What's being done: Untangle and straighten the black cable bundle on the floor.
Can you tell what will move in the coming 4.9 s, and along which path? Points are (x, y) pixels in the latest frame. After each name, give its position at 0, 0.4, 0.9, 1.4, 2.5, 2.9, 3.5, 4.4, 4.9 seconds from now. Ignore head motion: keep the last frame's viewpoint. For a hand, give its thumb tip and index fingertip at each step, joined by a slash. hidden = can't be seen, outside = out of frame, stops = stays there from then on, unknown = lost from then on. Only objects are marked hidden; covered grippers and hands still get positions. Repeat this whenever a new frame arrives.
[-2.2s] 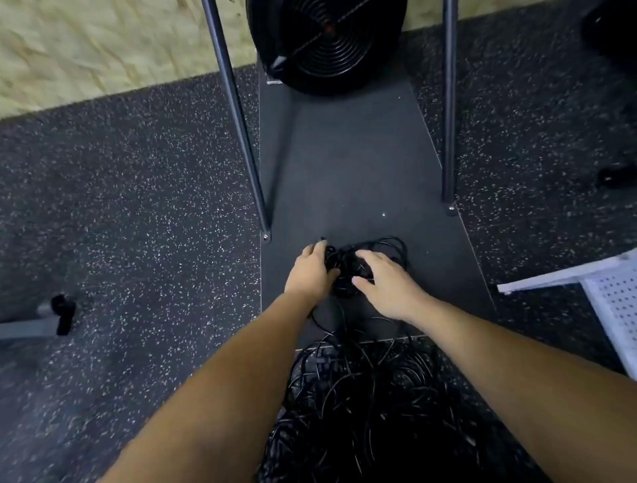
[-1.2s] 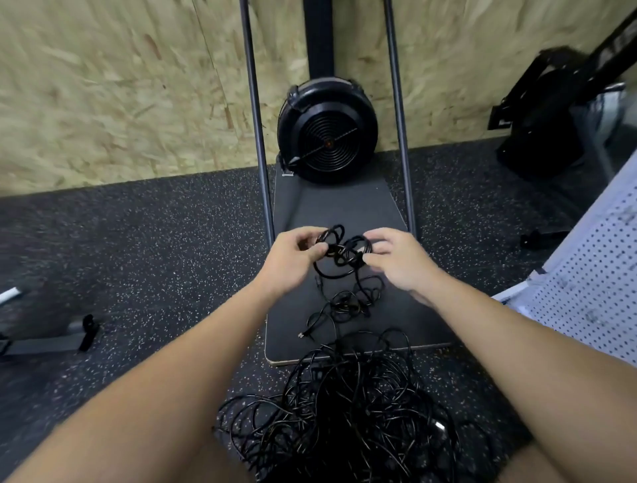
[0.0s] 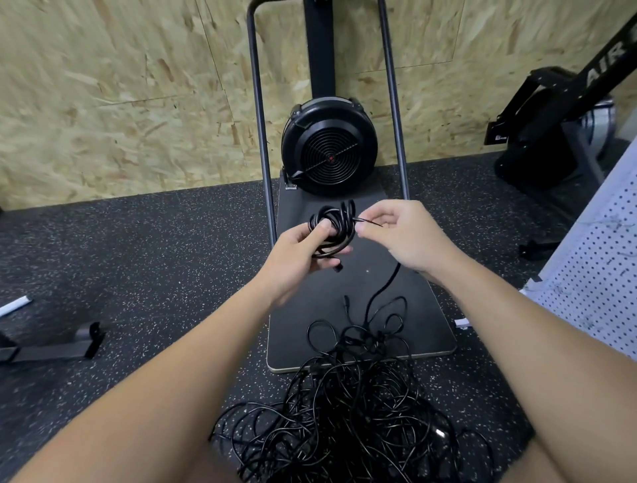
black power cable: (336, 227) (348, 228) (350, 231) (352, 249) (356, 245) (357, 260) (358, 259) (356, 257) (380, 254)
left hand: (329, 224)/(339, 236) (337, 235)/(347, 229) (338, 246)/(342, 237) (343, 240)/(346, 254) (307, 250)/(313, 243) (334, 253)/(346, 248) (297, 265)/(297, 233) (288, 259)/(292, 258) (263, 267)/(268, 268)
right hand: (359, 226)/(359, 226) (366, 237)/(375, 237) (370, 246)/(379, 266) (353, 240)/(377, 266) (391, 232)/(386, 243) (376, 250)/(372, 256) (383, 246)/(379, 254) (385, 245)/(383, 255) (415, 239)/(409, 249)

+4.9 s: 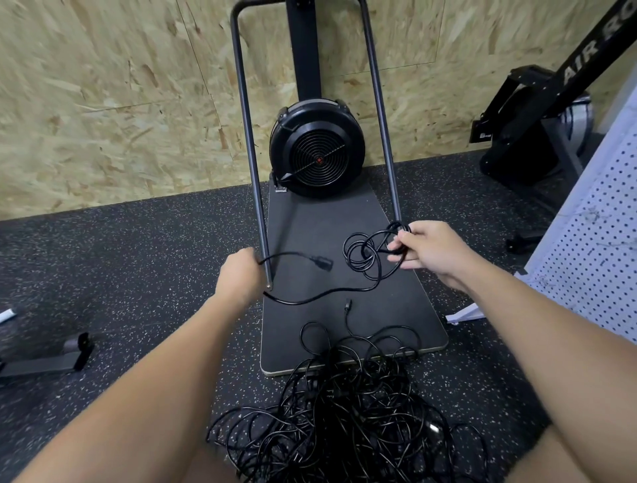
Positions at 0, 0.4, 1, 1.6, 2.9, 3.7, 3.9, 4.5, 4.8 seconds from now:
black power cable: (368, 253) (353, 236) (348, 243) (335, 251) (380, 271) (376, 258) (375, 252) (377, 255) (383, 256)
left hand: (252, 270)/(257, 271) (323, 285)/(317, 259) (335, 243)/(329, 258) (313, 250)/(315, 257) (346, 284)/(367, 256) (320, 247)/(333, 248) (293, 252)/(302, 255) (321, 235)/(324, 253) (298, 246)/(301, 261)
right hand: (402, 237)/(396, 247) (388, 221)/(378, 232) (367, 233)/(363, 209) (366, 238)/(359, 239) (387, 219)/(379, 224) (395, 227)/(395, 243) (402, 226)/(400, 240) (398, 229)/(398, 242) (410, 221)/(405, 233)

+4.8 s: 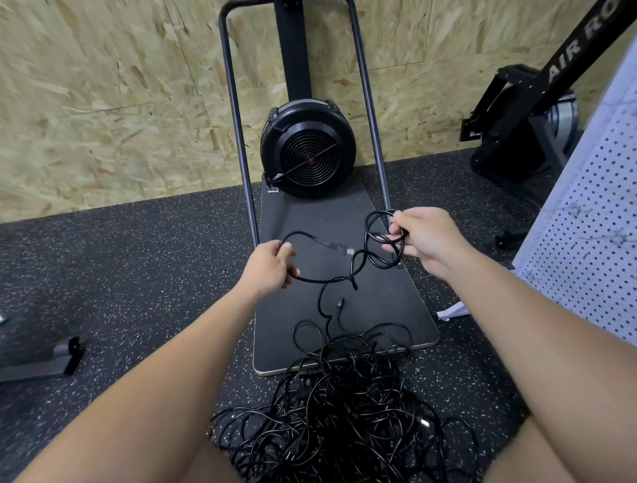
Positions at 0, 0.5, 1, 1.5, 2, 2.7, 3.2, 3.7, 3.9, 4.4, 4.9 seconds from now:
black power cable: (370, 253) (356, 247) (357, 230) (354, 228) (346, 243) (333, 242) (332, 244) (319, 261) (326, 254) (325, 249) (319, 239)
left hand: (286, 245)/(290, 259) (314, 263)/(323, 243) (289, 238)/(296, 246) (309, 252)/(324, 248) (326, 247)/(328, 260) (289, 273)/(292, 283) (327, 253)/(325, 251) (271, 256)/(272, 276) (300, 239)/(299, 262) (293, 273)/(296, 282) (301, 236)/(293, 263)
right hand: (395, 218)/(391, 230) (372, 216)/(362, 223) (396, 208)/(387, 214) (379, 210)/(370, 218) (360, 241)/(379, 253) (372, 240)/(371, 251) (347, 248)/(348, 267) (364, 252)/(359, 254) (346, 268)/(345, 241) (346, 253)/(345, 268) (357, 282)/(351, 239)

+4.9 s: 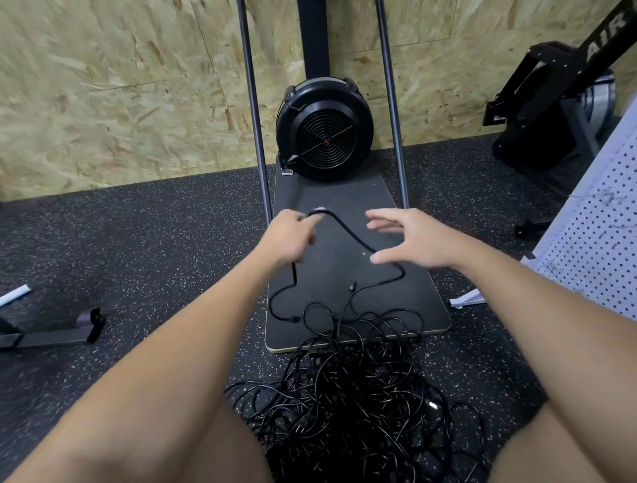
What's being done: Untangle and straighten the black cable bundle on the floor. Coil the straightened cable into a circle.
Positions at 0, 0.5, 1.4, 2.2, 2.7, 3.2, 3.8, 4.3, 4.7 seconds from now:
black power cable: (336, 219) (343, 239) (344, 255) (342, 238) (342, 239) (357, 238) (338, 233) (338, 252) (338, 243)
left hand: (318, 215)/(309, 241) (339, 253)/(311, 260) (354, 264)/(346, 269) (300, 238)/(300, 250) (329, 241)/(334, 238) (366, 241)/(358, 257) (337, 217)/(349, 226) (350, 237)/(355, 250) (348, 229)/(344, 242)
right hand: (373, 262)/(369, 219) (357, 244)/(363, 255) (355, 254)/(350, 228) (390, 258)/(392, 260) (370, 277)/(373, 285) (362, 247)/(361, 233) (377, 291)/(372, 300) (353, 247)/(365, 236) (371, 264)/(376, 243)

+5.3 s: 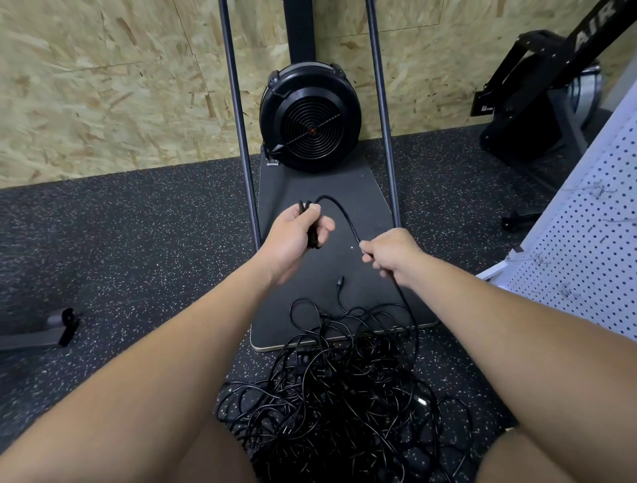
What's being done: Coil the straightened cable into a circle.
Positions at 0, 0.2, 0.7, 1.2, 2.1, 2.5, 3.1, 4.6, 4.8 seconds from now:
black power cable: (313, 227) (309, 226) (330, 231) (322, 229) (325, 222) (332, 230) (314, 219) (340, 222) (339, 221)
left hand: (317, 209)/(321, 221) (314, 212)/(324, 218) (346, 219)/(341, 232) (329, 216)/(329, 223) (333, 221)/(325, 234) (349, 245)/(339, 241) (325, 221)/(315, 237) (349, 232)/(333, 234) (354, 236)/(336, 237)
right hand: (363, 247)/(366, 255) (349, 257)/(345, 254) (342, 236)/(353, 218) (374, 279)/(375, 270) (343, 266)/(339, 258) (370, 256)/(374, 241) (385, 227)/(402, 226) (358, 251)/(358, 260) (357, 256)/(366, 262)

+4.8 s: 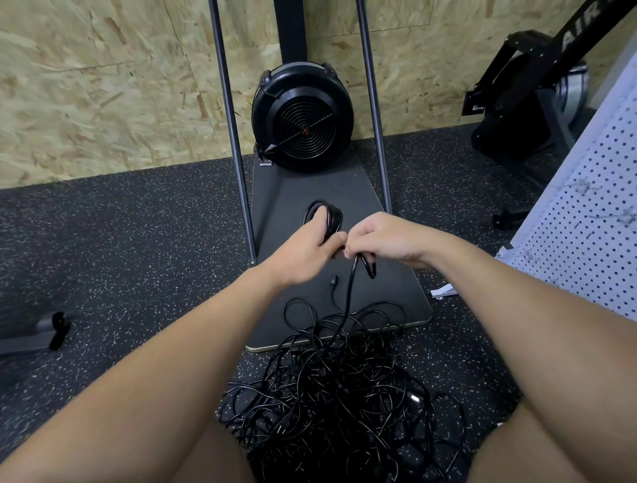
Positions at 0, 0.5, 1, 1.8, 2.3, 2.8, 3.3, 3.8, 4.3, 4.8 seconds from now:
black power cable: (329, 220) (320, 217) (302, 210) (310, 222) (315, 227) (319, 226) (318, 222) (323, 233) (294, 221) (311, 213)
left hand: (344, 234)/(326, 236) (340, 227)/(328, 232) (318, 204)/(307, 228) (325, 215)/(327, 216) (330, 213)/(331, 224) (334, 222)/(333, 236) (335, 209)/(319, 222) (335, 216)/(327, 229) (298, 201)/(293, 210) (322, 211)/(324, 224)
right hand: (347, 254)/(356, 260) (378, 240)/(372, 231) (342, 266)/(334, 262) (349, 246)/(364, 260) (348, 249)/(366, 256) (330, 244)/(340, 232) (354, 229)/(363, 235) (350, 226)/(362, 233) (376, 236)/(381, 239) (338, 263)/(350, 266)

